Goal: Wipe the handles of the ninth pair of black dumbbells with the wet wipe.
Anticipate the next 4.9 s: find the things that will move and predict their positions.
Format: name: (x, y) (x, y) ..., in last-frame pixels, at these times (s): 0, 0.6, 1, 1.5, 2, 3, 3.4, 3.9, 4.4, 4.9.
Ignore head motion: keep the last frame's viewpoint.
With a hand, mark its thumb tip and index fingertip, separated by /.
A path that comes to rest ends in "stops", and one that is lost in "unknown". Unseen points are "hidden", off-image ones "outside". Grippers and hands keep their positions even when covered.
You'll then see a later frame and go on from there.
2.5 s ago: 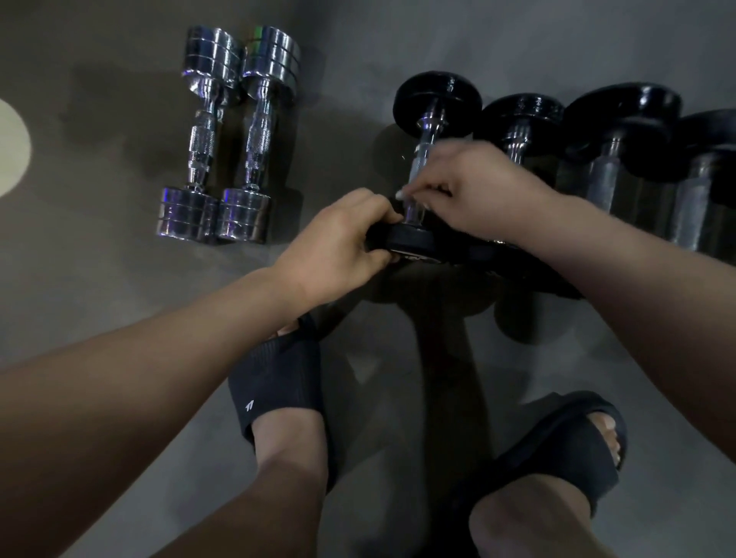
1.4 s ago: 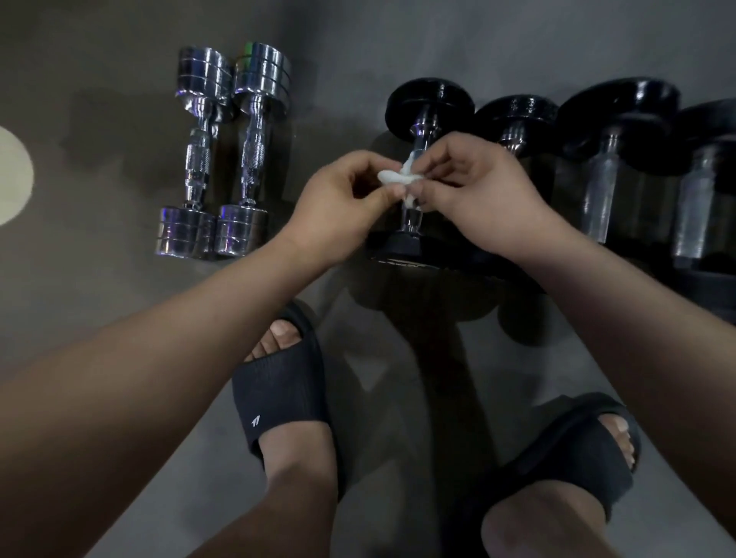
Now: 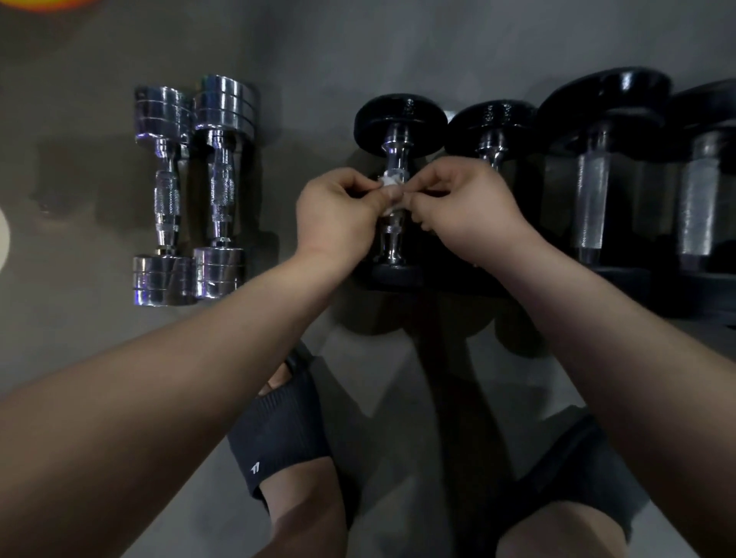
white wet wipe: (392, 184) (392, 172) (392, 229) (392, 209) (389, 200) (386, 226) (395, 180) (396, 156) (398, 236) (393, 208)
left hand: (397, 189)/(382, 197) (396, 171)/(383, 183) (400, 236)/(376, 240) (397, 214)/(369, 214) (398, 195)/(371, 209) (391, 264)/(375, 264) (391, 259)/(379, 269) (399, 257)/(384, 267) (392, 259)/(356, 264) (391, 267)/(359, 260)
right hand: (402, 193)/(406, 193) (411, 168)/(407, 176) (409, 235)/(408, 239) (413, 211)/(409, 215) (417, 194)/(409, 202) (389, 219)/(406, 213) (401, 154)/(413, 158) (398, 140)/(411, 166) (409, 246)/(405, 237) (386, 198)/(401, 204)

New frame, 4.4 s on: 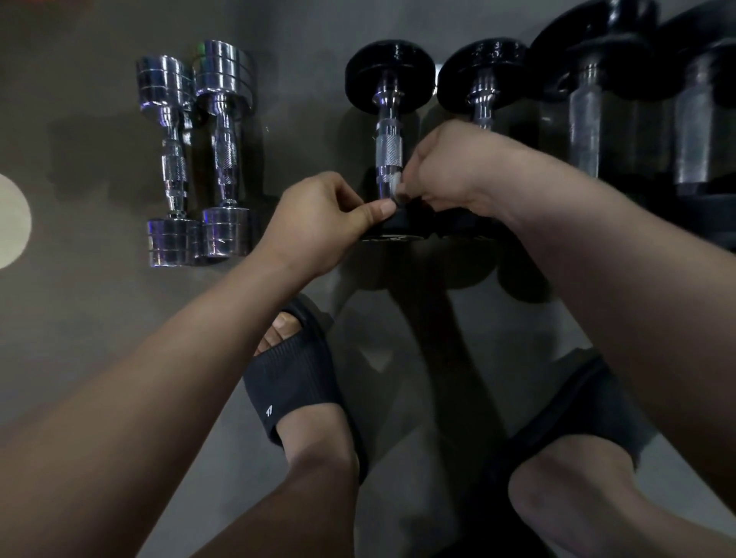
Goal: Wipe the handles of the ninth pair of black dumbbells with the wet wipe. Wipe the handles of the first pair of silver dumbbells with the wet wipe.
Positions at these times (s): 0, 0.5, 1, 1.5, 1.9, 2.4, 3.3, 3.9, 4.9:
white wet wipe: (397, 184) (390, 156) (328, 142) (209, 157) (222, 133) (221, 128) (210, 138) (229, 145) (213, 159)
left hand: (391, 201)/(357, 212) (390, 209)/(360, 208) (274, 167)/(278, 157) (206, 177)/(200, 175) (175, 174)/(181, 166) (224, 234)/(207, 205) stops
right hand: (408, 192)/(403, 186) (383, 147)/(398, 151) (330, 138)/(330, 109) (210, 141)/(218, 137) (216, 132)/(219, 127) (215, 129)/(219, 124) (205, 128)/(213, 134) (226, 152)/(229, 149) (215, 156)/(215, 161)

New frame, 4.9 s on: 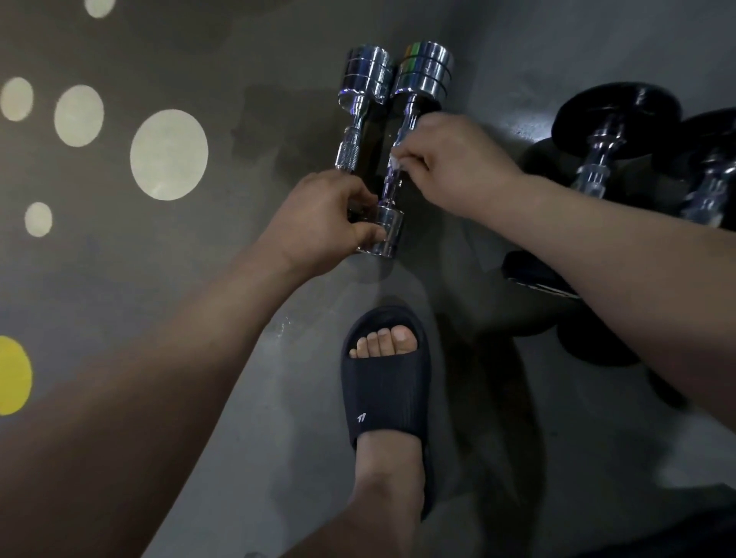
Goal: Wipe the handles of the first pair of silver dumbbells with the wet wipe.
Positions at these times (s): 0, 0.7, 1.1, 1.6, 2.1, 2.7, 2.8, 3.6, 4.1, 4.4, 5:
white wet wipe: (396, 160) (385, 193) (402, 178) (390, 178) (405, 169) (416, 142) (424, 126) (419, 130) (422, 123) (417, 144) (418, 136)
silver dumbbell: (400, 153) (401, 152) (403, 153) (403, 152) (413, 150) (412, 155) (412, 155) (414, 153) stops
left hand: (383, 229)/(369, 200) (385, 232)/(363, 220) (386, 234)/(366, 221) (384, 228)/(374, 199) (407, 240)/(390, 207) (399, 237)/(395, 207) (398, 235)/(395, 207) (397, 227)/(399, 205) (396, 245)/(404, 200) (396, 248)/(395, 206) (399, 245)/(399, 205)
right hand: (402, 158)/(394, 161) (401, 199)/(397, 208) (398, 183)/(391, 180) (399, 190)/(396, 198) (408, 166)/(414, 179) (418, 140)/(410, 130) (423, 130)/(420, 114) (429, 118)/(434, 127) (429, 125)/(425, 134) (426, 139)/(422, 146) (425, 141)/(422, 148)

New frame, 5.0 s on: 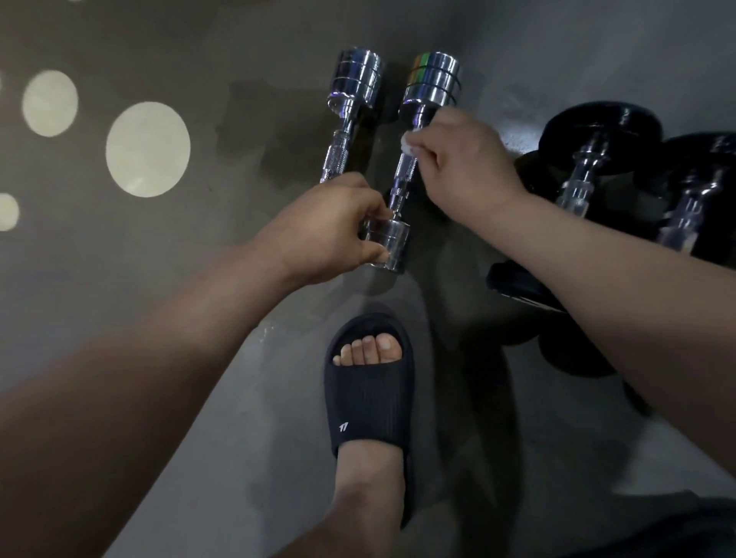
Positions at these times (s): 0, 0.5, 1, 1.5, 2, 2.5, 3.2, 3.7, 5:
white wet wipe: (408, 144) (397, 181) (406, 160) (392, 203) (399, 208) (394, 227) (407, 249) (389, 230) (429, 142)
silver dumbbell: (407, 164) (408, 162) (408, 165) (409, 164) (410, 164) (410, 165) (407, 167) (403, 165) (426, 173)
left hand: (386, 253)/(387, 213) (385, 255)/(384, 214) (384, 255)/(383, 211) (383, 255)/(374, 214) (384, 259)/(366, 220) (369, 267)/(366, 207) (362, 265)/(369, 205) (370, 265)/(364, 204) (415, 274)/(403, 227)
right hand: (414, 149)/(412, 155) (406, 181)/(399, 184) (417, 160)/(407, 162) (410, 209)/(404, 215) (410, 210)/(405, 214) (406, 230)/(392, 229) (416, 262)/(417, 265) (403, 243)/(401, 244) (438, 134)/(430, 139)

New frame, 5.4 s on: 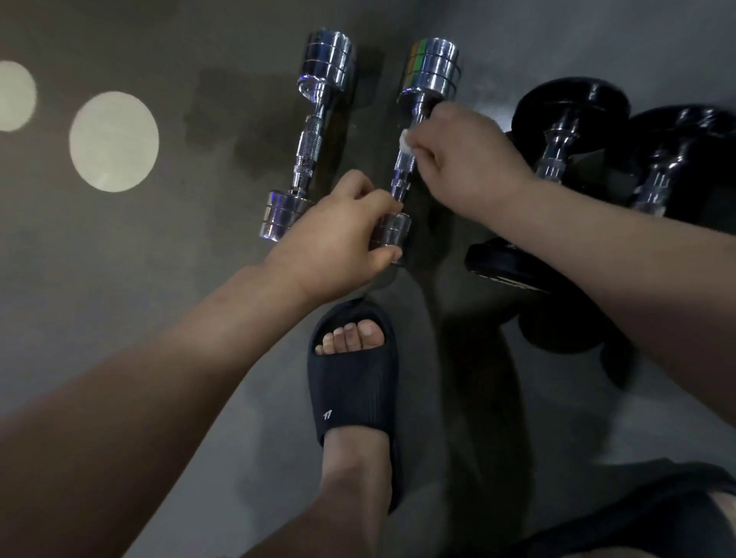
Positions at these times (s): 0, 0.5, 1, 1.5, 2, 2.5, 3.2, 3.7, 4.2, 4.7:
white wet wipe: (406, 142) (414, 157) (423, 143) (410, 150) (412, 153) (405, 159) (402, 166) (416, 139) (415, 164) (408, 188)
silver dumbbell: (406, 158) (407, 157) (408, 156) (405, 158) (407, 158) (410, 156) (409, 155) (411, 156) (415, 158) (421, 157)
left hand: (397, 252)/(397, 206) (398, 252)/(395, 207) (398, 252)/(392, 210) (398, 253)/(393, 209) (399, 257)/(376, 207) (401, 255)/(375, 210) (403, 255)/(375, 213) (405, 256)/(378, 209) (403, 254)/(385, 213) (420, 255)/(375, 211)
right hand: (419, 147)/(415, 151) (412, 167)/(412, 159) (425, 148)/(412, 128) (413, 157)/(402, 142) (409, 158)/(413, 155) (403, 153)/(408, 158) (405, 171)/(403, 176) (418, 140)/(416, 138) (421, 159)/(424, 169) (411, 177)/(410, 180)

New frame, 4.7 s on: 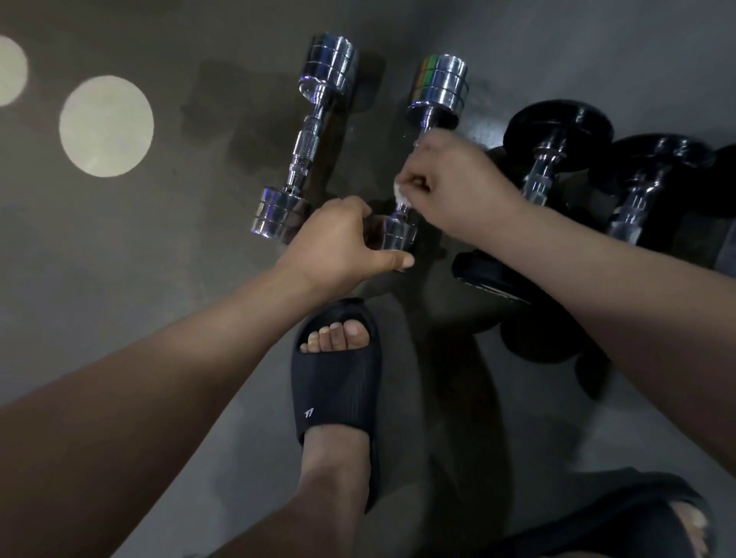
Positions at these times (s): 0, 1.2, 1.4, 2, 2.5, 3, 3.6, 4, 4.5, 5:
white wet wipe: (401, 193) (429, 155) (416, 179) (435, 147) (435, 147) (427, 198) (460, 164) (460, 172) (468, 180) (463, 172)
silver dumbbell: (415, 164) (423, 170) (422, 169) (426, 170) (431, 172) (437, 173) (449, 176) (444, 175) (452, 177) (451, 178)
left hand: (409, 260)/(367, 213) (417, 251)/(388, 221) (418, 251)/(386, 219) (421, 260)/(391, 216) (419, 245)/(395, 218) (432, 249)/(397, 237) (456, 242)/(414, 245) (438, 239)/(385, 216) (447, 260)/(397, 225) (447, 268)/(398, 237)
right hand: (405, 183)/(403, 185) (434, 141)/(429, 153) (422, 179)/(419, 177) (443, 141)/(439, 145) (445, 152)/(448, 155) (438, 197)/(436, 204) (473, 155)/(465, 149) (474, 165)/(465, 159) (484, 178)/(474, 174) (477, 168)/(470, 166)

